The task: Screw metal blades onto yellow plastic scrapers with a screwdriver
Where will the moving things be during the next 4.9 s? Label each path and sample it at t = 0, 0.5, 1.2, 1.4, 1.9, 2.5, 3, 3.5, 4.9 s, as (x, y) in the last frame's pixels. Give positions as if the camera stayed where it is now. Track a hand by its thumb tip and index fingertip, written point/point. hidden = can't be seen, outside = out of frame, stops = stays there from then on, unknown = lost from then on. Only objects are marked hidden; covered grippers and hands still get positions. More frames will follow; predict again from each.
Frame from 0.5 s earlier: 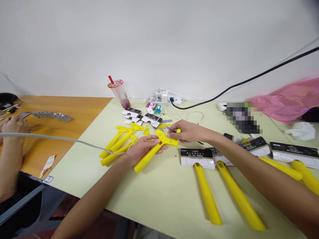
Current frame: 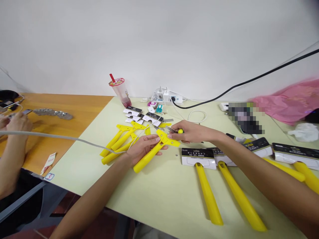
yellow plastic scraper: (156, 149) (157, 149) (156, 151) (155, 151) (154, 149) (167, 127) (179, 112) (169, 133) (160, 134)
green and yellow screwdriver: (187, 135) (188, 134) (187, 134) (187, 135) (187, 136) (198, 127) (211, 128) (192, 124) (198, 124)
left hand: (161, 139)/(162, 140) (160, 138)/(161, 138) (161, 140)/(161, 141) (162, 141)/(161, 141) (162, 140)/(160, 138) (169, 138)/(179, 124) (182, 123)/(186, 104) (175, 124)/(167, 113) (162, 128)/(157, 113)
right hand: (168, 137)/(178, 140) (169, 137)/(180, 137) (168, 136)/(179, 139) (168, 137)/(180, 138) (166, 137)/(180, 137) (172, 119)/(183, 125) (194, 97)/(194, 109) (177, 122)/(179, 130) (185, 125)/(188, 129)

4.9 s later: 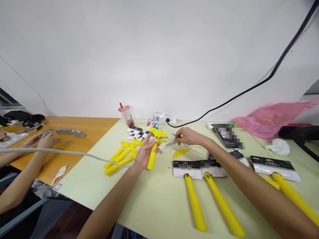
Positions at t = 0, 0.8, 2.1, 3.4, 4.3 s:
yellow plastic scraper: (155, 147) (145, 146) (157, 163) (156, 161) (153, 158)
green and yellow screwdriver: (186, 139) (185, 146) (181, 144) (181, 143) (178, 145)
left hand: (156, 141)/(153, 131) (147, 143)/(145, 131) (159, 157)/(161, 149) (158, 155)/(160, 147) (157, 152)/(158, 144)
right hand: (175, 140)/(179, 144) (175, 151)/(179, 148) (160, 137)/(165, 144) (162, 139)/(164, 144) (159, 143)/(162, 145)

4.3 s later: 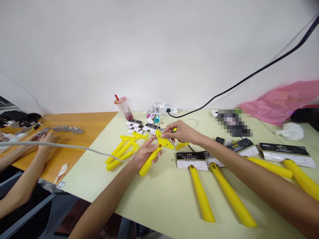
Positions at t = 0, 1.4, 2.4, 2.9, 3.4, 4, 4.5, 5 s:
yellow plastic scraper: (155, 153) (128, 138) (133, 141) (136, 143) (136, 144) (136, 145) (138, 146) (146, 155)
green and yellow screwdriver: (181, 137) (153, 137) (175, 118) (186, 118) (184, 129) (177, 150) (174, 148) (166, 139)
metal scraper blade: (167, 137) (132, 122) (140, 127) (143, 128) (144, 128) (143, 129) (146, 130) (159, 144)
left hand: (159, 145)/(160, 137) (129, 131)/(129, 124) (135, 134)/(135, 130) (138, 137)/(138, 131) (138, 137)/(138, 132) (138, 137)/(138, 132) (141, 138)/(141, 134) (151, 147)/(154, 143)
right hand: (160, 136)/(164, 138) (147, 149)/(148, 148) (162, 121)/(165, 122) (172, 122)/(177, 124) (175, 134)/(175, 136) (174, 158)/(173, 158) (170, 151)/(169, 154) (155, 140)/(155, 143)

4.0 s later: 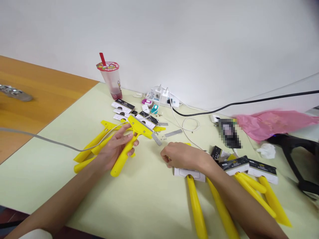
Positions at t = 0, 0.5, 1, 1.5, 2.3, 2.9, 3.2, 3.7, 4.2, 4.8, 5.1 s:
yellow plastic scraper: (129, 145) (132, 147) (142, 162) (141, 165) (142, 166) (141, 162) (139, 157) (137, 155) (138, 156) (142, 162) (151, 165)
green and yellow screwdriver: (177, 155) (176, 154) (173, 144) (171, 144) (174, 142) (183, 142) (183, 143) (175, 145) (176, 144) (181, 145) (193, 147)
metal scraper blade: (142, 123) (146, 126) (162, 149) (162, 149) (161, 149) (160, 145) (155, 137) (150, 133) (150, 132) (162, 143) (171, 143)
left hand: (135, 135)/(132, 126) (139, 139)/(138, 129) (152, 154)/(154, 145) (152, 156)/(153, 147) (152, 157)/(154, 148) (152, 154)/(153, 144) (147, 147)/(147, 136) (145, 145)/(145, 135) (146, 146)/(145, 135) (152, 154)/(152, 142) (164, 155)/(160, 144)
right hand: (173, 165)/(171, 165) (171, 157)/(169, 160) (157, 143)/(156, 146) (155, 143)/(155, 145) (157, 144)/(160, 144) (161, 141)/(161, 144) (162, 145)/(161, 146) (156, 143)/(152, 146) (156, 146)/(155, 144) (156, 147)/(161, 149) (165, 146)/(170, 146)

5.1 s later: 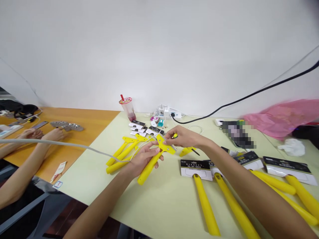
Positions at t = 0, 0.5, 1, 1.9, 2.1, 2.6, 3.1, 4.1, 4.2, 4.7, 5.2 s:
yellow plastic scraper: (155, 159) (160, 155) (159, 147) (167, 133) (168, 132) (169, 133) (164, 131) (147, 145) (147, 145) (146, 145) (153, 151)
green and yellow screwdriver: (184, 143) (191, 141) (190, 138) (194, 134) (195, 134) (193, 136) (192, 120) (194, 124) (193, 122) (195, 131) (177, 132)
metal scraper blade: (168, 141) (174, 137) (173, 129) hidden hidden hidden (167, 108) (153, 127) (153, 127) (152, 127) (162, 134)
left hand: (162, 149)/(161, 145) (170, 147)/(165, 139) (172, 141)/(166, 127) (163, 143)/(178, 138) (164, 142)/(179, 135) (169, 140)/(177, 132) (171, 123)/(164, 117) (148, 137)/(146, 130) (148, 137)/(147, 131) (148, 137)/(147, 131) (157, 143)/(155, 138)
right hand: (163, 143)/(169, 145) (168, 142)/(176, 142) (167, 134)/(176, 135) (170, 129)/(178, 131) (170, 129)/(177, 130) (168, 126)/(176, 130) (170, 115)/(172, 119) (185, 125)/(185, 123) (184, 124)/(184, 123) (189, 131)/(189, 133) (163, 133)/(161, 135)

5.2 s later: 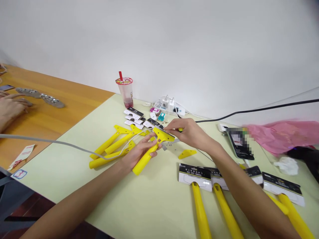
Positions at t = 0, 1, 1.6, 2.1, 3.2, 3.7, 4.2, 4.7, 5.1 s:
yellow plastic scraper: (152, 150) (157, 158) (157, 160) (150, 150) (145, 142) (148, 148) (149, 150) (152, 152) (152, 153)
green and yellow screwdriver: (185, 133) (185, 138) (186, 142) (188, 135) (178, 138) (194, 137) (188, 138) (191, 143) (192, 143)
metal scraper blade: (166, 132) (170, 140) (169, 140) (162, 130) (155, 122) (161, 127) (160, 128) (166, 133) (166, 133)
left hand: (158, 141)/(156, 135) (164, 150)/(163, 143) (167, 153)/(165, 145) (156, 141)/(154, 133) (150, 134)/(147, 126) (154, 138)/(151, 130) (156, 141)/(154, 133) (159, 144)/(157, 137) (159, 146)/(158, 138)
right hand: (168, 131)/(164, 133) (168, 141)/(167, 143) (170, 144)/(169, 147) (169, 132)/(171, 135) (168, 134)/(167, 136) (175, 132)/(172, 134) (167, 140)/(168, 139) (169, 144)/(171, 138) (170, 145)/(175, 143)

